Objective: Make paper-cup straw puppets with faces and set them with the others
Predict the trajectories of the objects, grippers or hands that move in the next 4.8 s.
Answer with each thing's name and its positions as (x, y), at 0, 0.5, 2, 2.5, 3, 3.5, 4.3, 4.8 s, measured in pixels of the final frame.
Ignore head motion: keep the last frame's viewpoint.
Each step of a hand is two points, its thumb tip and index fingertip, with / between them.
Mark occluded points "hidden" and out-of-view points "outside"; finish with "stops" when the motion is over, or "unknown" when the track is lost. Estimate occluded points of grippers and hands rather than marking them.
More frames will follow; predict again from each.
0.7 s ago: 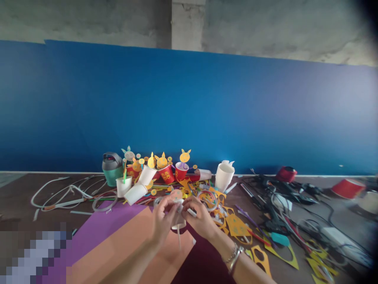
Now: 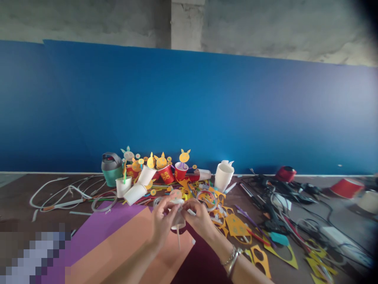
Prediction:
left hand: (179, 204)/(177, 196) (179, 204)/(177, 199) (179, 203)/(180, 210) stops

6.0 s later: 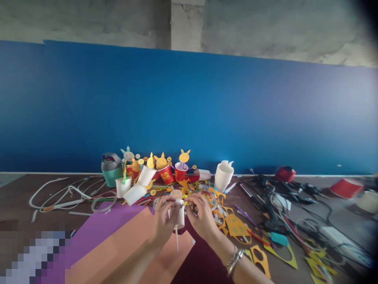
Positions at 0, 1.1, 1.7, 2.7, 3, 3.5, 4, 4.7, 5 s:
white paper-cup straw puppet with peach face: (179, 217) (179, 217) (179, 217) (178, 216) (179, 216) (178, 215) (182, 213) (189, 218) (189, 219)
left hand: (178, 205)/(180, 209) (177, 205)/(180, 210) (178, 204)/(179, 211) (176, 205)/(179, 208) (177, 207)/(180, 210) (178, 209)/(178, 202) (182, 212)/(176, 192) (189, 224)/(182, 197) (190, 224)/(183, 198)
right hand: (189, 206)/(183, 203) (186, 206)/(183, 207) (185, 207)/(182, 211) (191, 201)/(191, 206) (196, 204)/(193, 202) (188, 203)/(186, 207) (201, 189)/(202, 192) stops

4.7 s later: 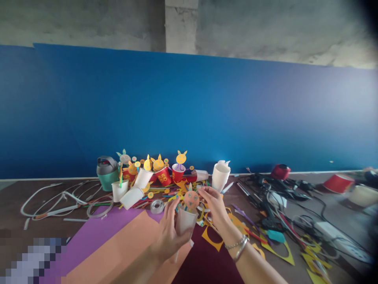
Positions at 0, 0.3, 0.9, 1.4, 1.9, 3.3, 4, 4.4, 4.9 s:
white paper-cup straw puppet with peach face: (186, 219) (186, 220) (187, 220) (186, 220) (187, 222) (180, 234) (184, 238) (187, 227) (180, 217)
left hand: (187, 226)/(179, 199) (188, 226)/(180, 199) (187, 227)/(181, 200) (187, 227)/(182, 200) (187, 230)/(181, 203) (180, 206)/(178, 213) (183, 207)/(181, 215) (186, 213)/(173, 190) (183, 211)/(183, 202)
right hand: (198, 189)/(200, 191) (198, 189)/(200, 192) (197, 190)/(197, 190) (197, 189)/(197, 190) (199, 191)/(200, 195) (193, 195)/(192, 196) (192, 201)/(192, 189) (196, 192)/(199, 184) (203, 186)/(200, 181)

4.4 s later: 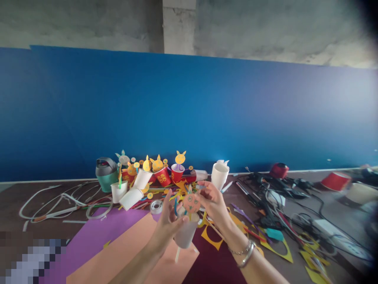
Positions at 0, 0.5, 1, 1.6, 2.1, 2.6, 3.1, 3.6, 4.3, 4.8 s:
white paper-cup straw puppet with peach face: (186, 227) (180, 217) (170, 207) (171, 211) (173, 214) (173, 212) (182, 217) (177, 216) (178, 220) (179, 221)
white marker with green end: hidden (189, 213) (189, 213) hidden hidden hidden hidden hidden hidden (206, 199)
left hand: (185, 213)/(172, 190) (183, 211)/(182, 202) (171, 204)/(168, 193) (173, 207)/(169, 196) (175, 211)/(174, 202) (173, 207)/(170, 194) (194, 228)/(185, 199) (184, 213)/(175, 196) (178, 211)/(177, 197) (179, 212)/(179, 200)
right hand: (195, 192)/(198, 184) (202, 185)/(199, 181) (189, 215)/(185, 209) (191, 202)/(187, 197) (189, 205)/(186, 204) (190, 197)/(190, 192) (185, 203)/(194, 185) (198, 192)/(202, 178) unknown

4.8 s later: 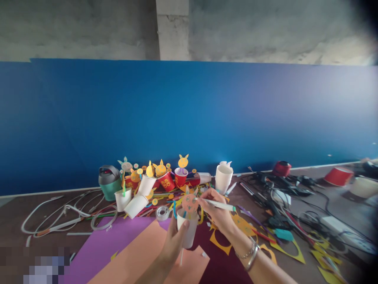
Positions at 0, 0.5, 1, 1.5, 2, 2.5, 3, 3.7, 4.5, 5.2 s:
white paper-cup straw puppet with peach face: (187, 227) (189, 232) (193, 234) (191, 231) stops
white marker with green end: (217, 204) (217, 203) (215, 204) (213, 189) (209, 191) stops
left hand: (186, 218)/(185, 205) (187, 217)/(187, 207) (187, 206)/(191, 202) (188, 199)/(191, 198) stops
right hand: (199, 199)/(204, 203) (200, 198)/(204, 202) (198, 201)/(201, 204) (200, 183)/(205, 192) (195, 187)/(202, 195) stops

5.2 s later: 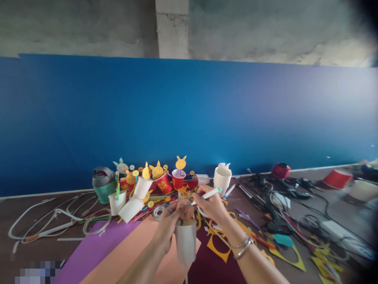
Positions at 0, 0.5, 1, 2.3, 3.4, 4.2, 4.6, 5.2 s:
white paper-cup straw puppet with peach face: (186, 238) (187, 238) (188, 242) (188, 243) (189, 244) (188, 226) (188, 217) (177, 205)
white marker with green end: (207, 195) (208, 197) (205, 198) (205, 199) (202, 201) (202, 194) (207, 190) (199, 211)
left hand: (186, 204)/(189, 203) (191, 211)/(188, 204) (192, 212)/(190, 205) (194, 213)/(191, 206) (194, 213)/(192, 205) (183, 203)/(180, 196) (192, 211)/(186, 198) (176, 199)/(174, 194)
right hand: (194, 193)/(201, 200) (192, 193)/(200, 199) (191, 196)/(198, 201) (190, 196)/(197, 202) (187, 198)/(194, 203) (191, 199)/(190, 185) (195, 189)/(198, 180) (194, 214)/(189, 205)

